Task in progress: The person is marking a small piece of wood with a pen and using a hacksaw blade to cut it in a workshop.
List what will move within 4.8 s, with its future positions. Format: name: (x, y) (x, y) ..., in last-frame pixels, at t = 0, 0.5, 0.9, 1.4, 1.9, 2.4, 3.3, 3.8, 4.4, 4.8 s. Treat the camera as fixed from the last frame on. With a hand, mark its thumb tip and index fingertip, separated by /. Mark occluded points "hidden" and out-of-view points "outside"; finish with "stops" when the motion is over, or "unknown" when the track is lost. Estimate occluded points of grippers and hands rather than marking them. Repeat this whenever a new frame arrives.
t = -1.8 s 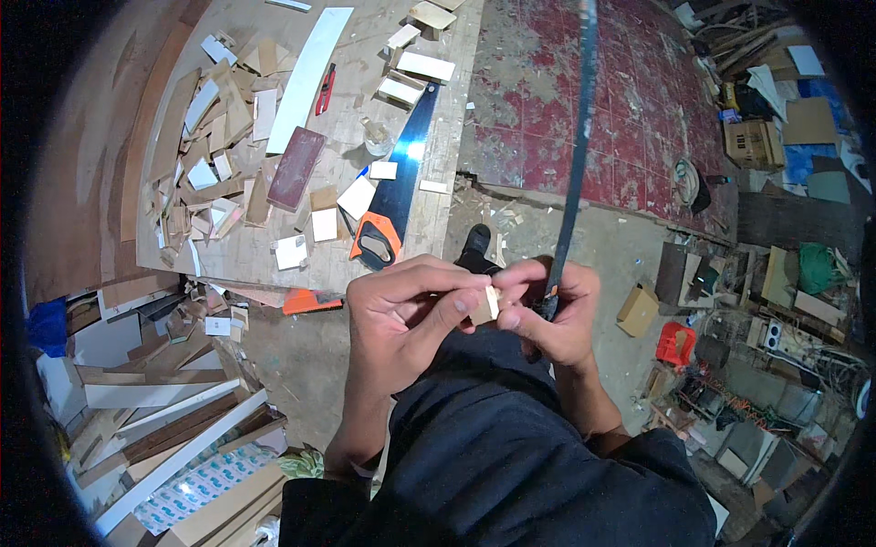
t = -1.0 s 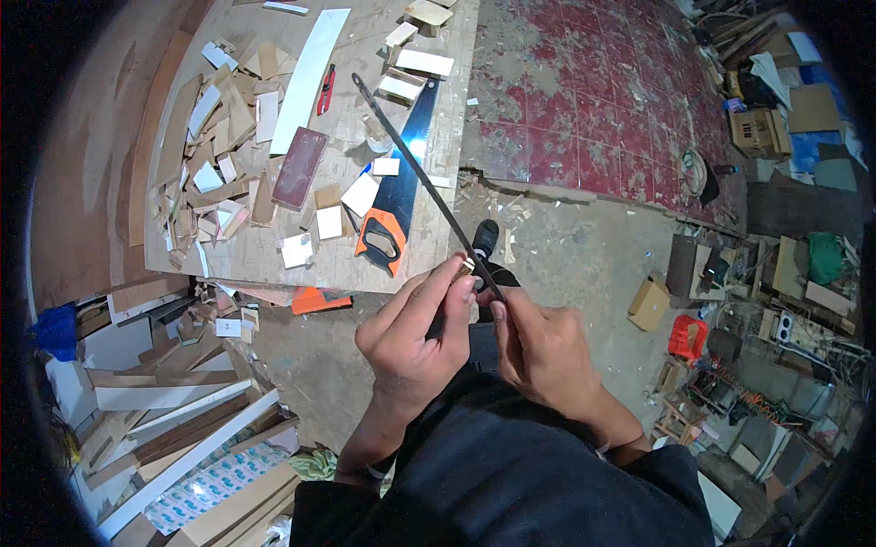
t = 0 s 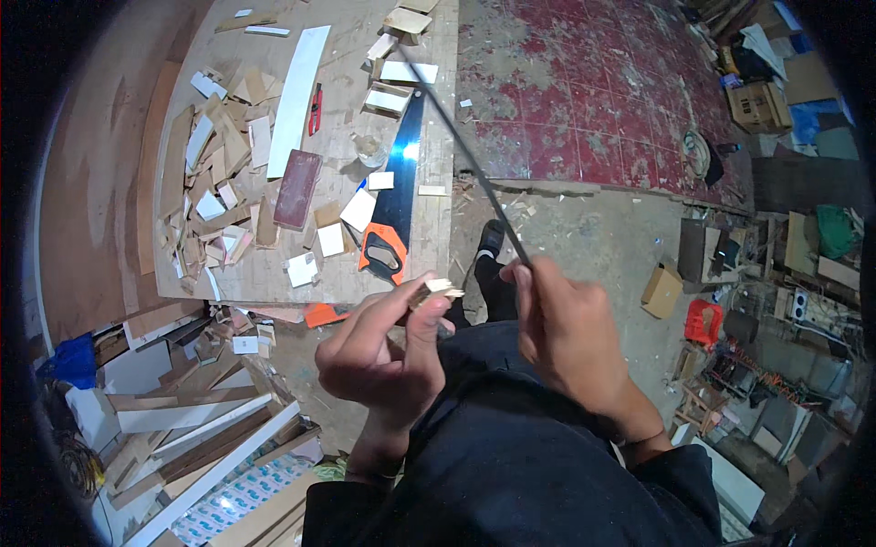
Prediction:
hacksaw blade with wrapped grip: (469, 159) (444, 130) (533, 126) (460, 158) (458, 179) (463, 209) (457, 246) stops
tiny wood block: (438, 290) (450, 301) (429, 350) (452, 370) (469, 351) (457, 309) (279, 350) (210, 363) (261, 327) (287, 306)
left hand: (430, 289)/(418, 273) (443, 305)/(441, 287) (419, 349)/(432, 322) (453, 354)/(456, 342) (469, 353)/(471, 328) (462, 310)/(453, 294) (251, 506)/(226, 455) (214, 367)/(201, 349) (263, 334)/(258, 318) (300, 295)/(293, 284)
right hand: (516, 282)/(516, 275) (480, 307)/(484, 289) (523, 270)/(523, 272) (474, 372)/(479, 353) (489, 345)/(488, 344) (483, 248)/(481, 264) (441, 284)/(448, 283) (436, 279)/(448, 265) (401, 206)/(417, 190) (366, 163)/(384, 151)

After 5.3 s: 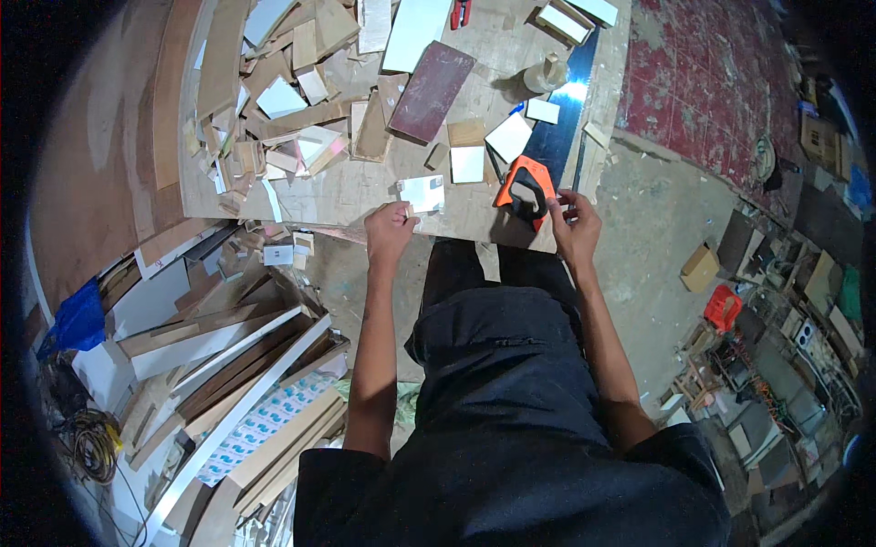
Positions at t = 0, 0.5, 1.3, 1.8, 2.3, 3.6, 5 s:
hacksaw blade with wrapped grip: (576, 175) (576, 175) (576, 175) (576, 175) (576, 175) (576, 175) (605, 205)
tiny wood block: (409, 212) (432, 211) (435, 209) (435, 209) (436, 207) (527, 138) (527, 138)
short pale wood strip: (597, 134) (597, 134) (597, 134) (597, 134) (597, 134) (594, 152) (595, 169)
left hand: (417, 218)/(407, 202) (440, 222)/(432, 204) (445, 217)/(434, 203) (443, 219)/(433, 203) (444, 217)/(435, 202) (569, 168)/(557, 157) (587, 170)/(589, 165)
right hand: (551, 198)/(560, 192) (559, 198)/(567, 194) (558, 204)/(565, 202) (564, 208)/(571, 206) (565, 210)/(573, 208) (590, 172)/(592, 163) (625, 184)/(617, 189)

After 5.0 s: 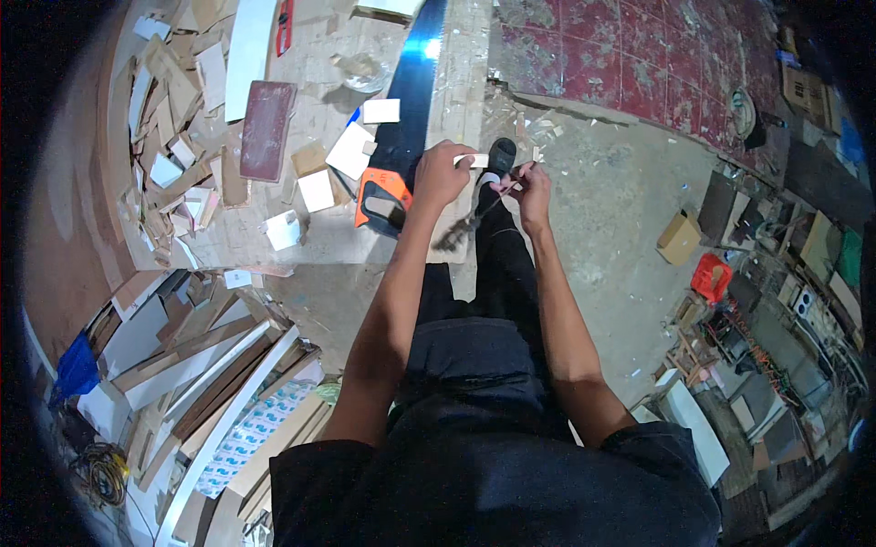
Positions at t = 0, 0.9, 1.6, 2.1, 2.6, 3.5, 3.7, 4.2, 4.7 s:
hacksaw blade with wrapped grip: (495, 200) (508, 189) (351, 244) (426, 206) (337, 229) stops
short pale wood strip: (471, 160) (463, 172) (291, 284) (287, 293) (279, 279) (292, 251) stops
black pen with blue end: hidden hidden (349, 179) (349, 179) (357, 182) (362, 211) (367, 226) (371, 237) (367, 243)
left hand: (468, 161)/(472, 155) (462, 175)/(458, 164) (306, 287)/(293, 278) (298, 292)/(284, 281) (293, 277)/(283, 266) (305, 251)/(299, 236) stops
right hand: (527, 167)/(517, 175) (474, 174)/(473, 177) (393, 214)/(395, 222) (455, 155)/(473, 173) (382, 181)/(399, 175) (374, 223)/(387, 226) (375, 229)/(380, 228) (366, 240)/(373, 230) (361, 246)/(371, 237)

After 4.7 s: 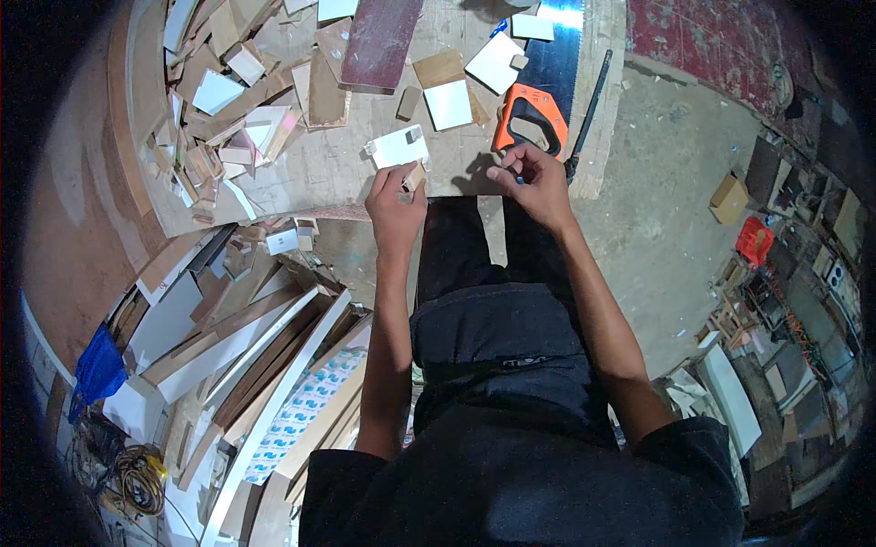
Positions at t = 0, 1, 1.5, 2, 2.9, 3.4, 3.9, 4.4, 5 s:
short pale wood strip: (413, 178) (413, 177) (417, 178) (418, 177) (417, 179) (418, 178) (409, 194) (475, 210) (549, 238)
black pen with blue end: (512, 168) (458, 180) (456, 183) (453, 181) (449, 184) (450, 182) (446, 196) (523, 232) (675, 256)
left hand: (422, 181)/(414, 162) (419, 182)/(413, 161) (424, 182)/(418, 160) (425, 182)/(419, 160) (424, 183)/(418, 163) (427, 182)/(418, 161) (417, 196)/(407, 178) (486, 219)/(471, 194) (557, 249)/(552, 221)
right hand: (493, 175)/(504, 165) (450, 182)/(449, 171) (444, 188)/(444, 176) (443, 186)/(444, 172) (442, 190)/(441, 174) (440, 187)/(442, 171) (440, 199)/(439, 184) (518, 235)/(517, 217) (640, 262)/(652, 236)

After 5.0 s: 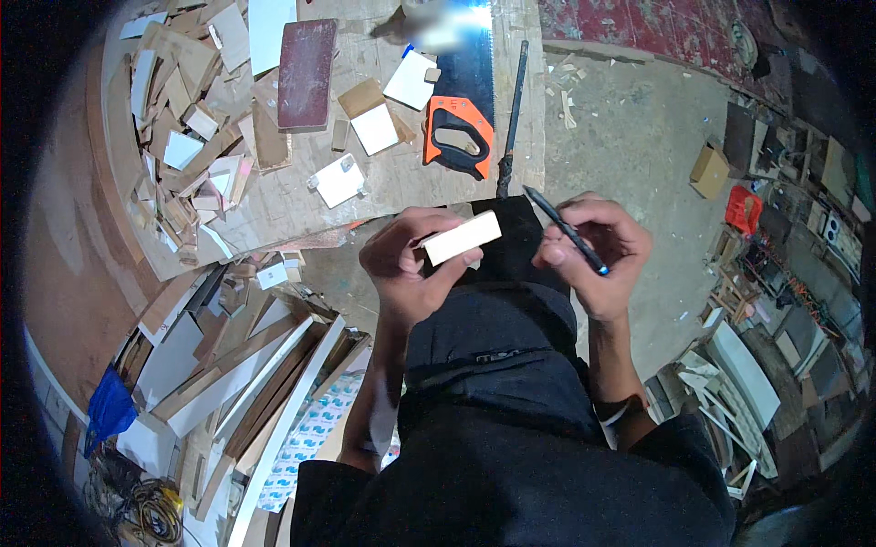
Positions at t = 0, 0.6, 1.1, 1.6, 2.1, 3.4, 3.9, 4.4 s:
hacksaw blade with wrapped grip: (515, 116) (515, 116) (515, 116) (515, 116) (515, 116) (515, 116) (515, 116) (533, 119)
short pale wood strip: (461, 238) (468, 343) (485, 401) (491, 393) (494, 389) (496, 365) (468, 231) (499, 193)
black pen with blue end: (567, 231) (688, 325) (707, 461) (696, 441) (681, 442) (745, 407) (553, 136) (537, 138)
left hand: (475, 248)/(458, 221) (496, 348)/(465, 324) (514, 386)/(485, 386) (511, 377)/(496, 380) (508, 376)/(502, 371) (516, 366)/(480, 335) (475, 248)/(460, 219) (507, 201)/(496, 185)
right hand: (550, 246)/(559, 217) (673, 355)/(679, 308) (665, 468)/(695, 406) (599, 424)/(688, 404) (588, 409)/(675, 415) (712, 376)/(730, 347) (522, 128)/(551, 137) (519, 138)/(540, 136)

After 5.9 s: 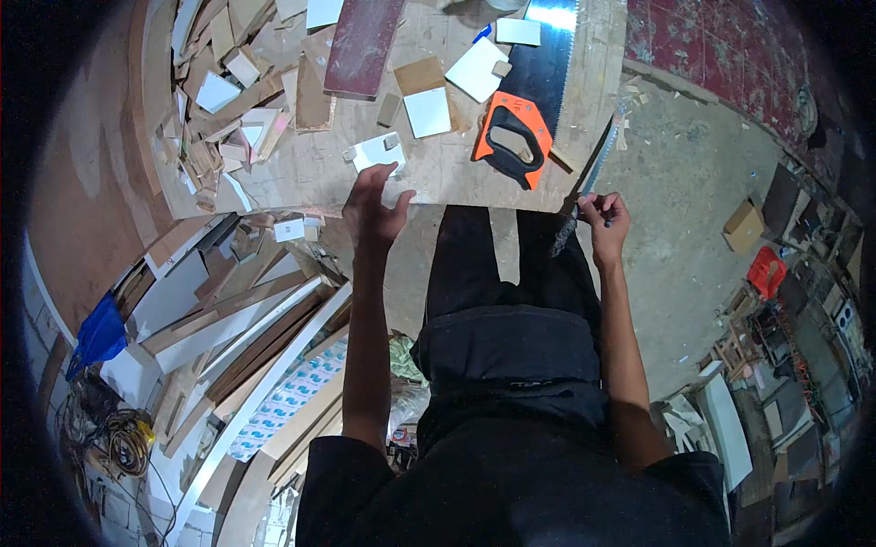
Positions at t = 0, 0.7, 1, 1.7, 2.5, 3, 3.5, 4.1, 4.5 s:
hacksaw blade with wrapped grip: (587, 185) (563, 198) (562, 198) (562, 190) (560, 193) (560, 190) (558, 186) (550, 185) (548, 185)
left hand: (412, 193)/(395, 165) (411, 179)/(402, 159) stops

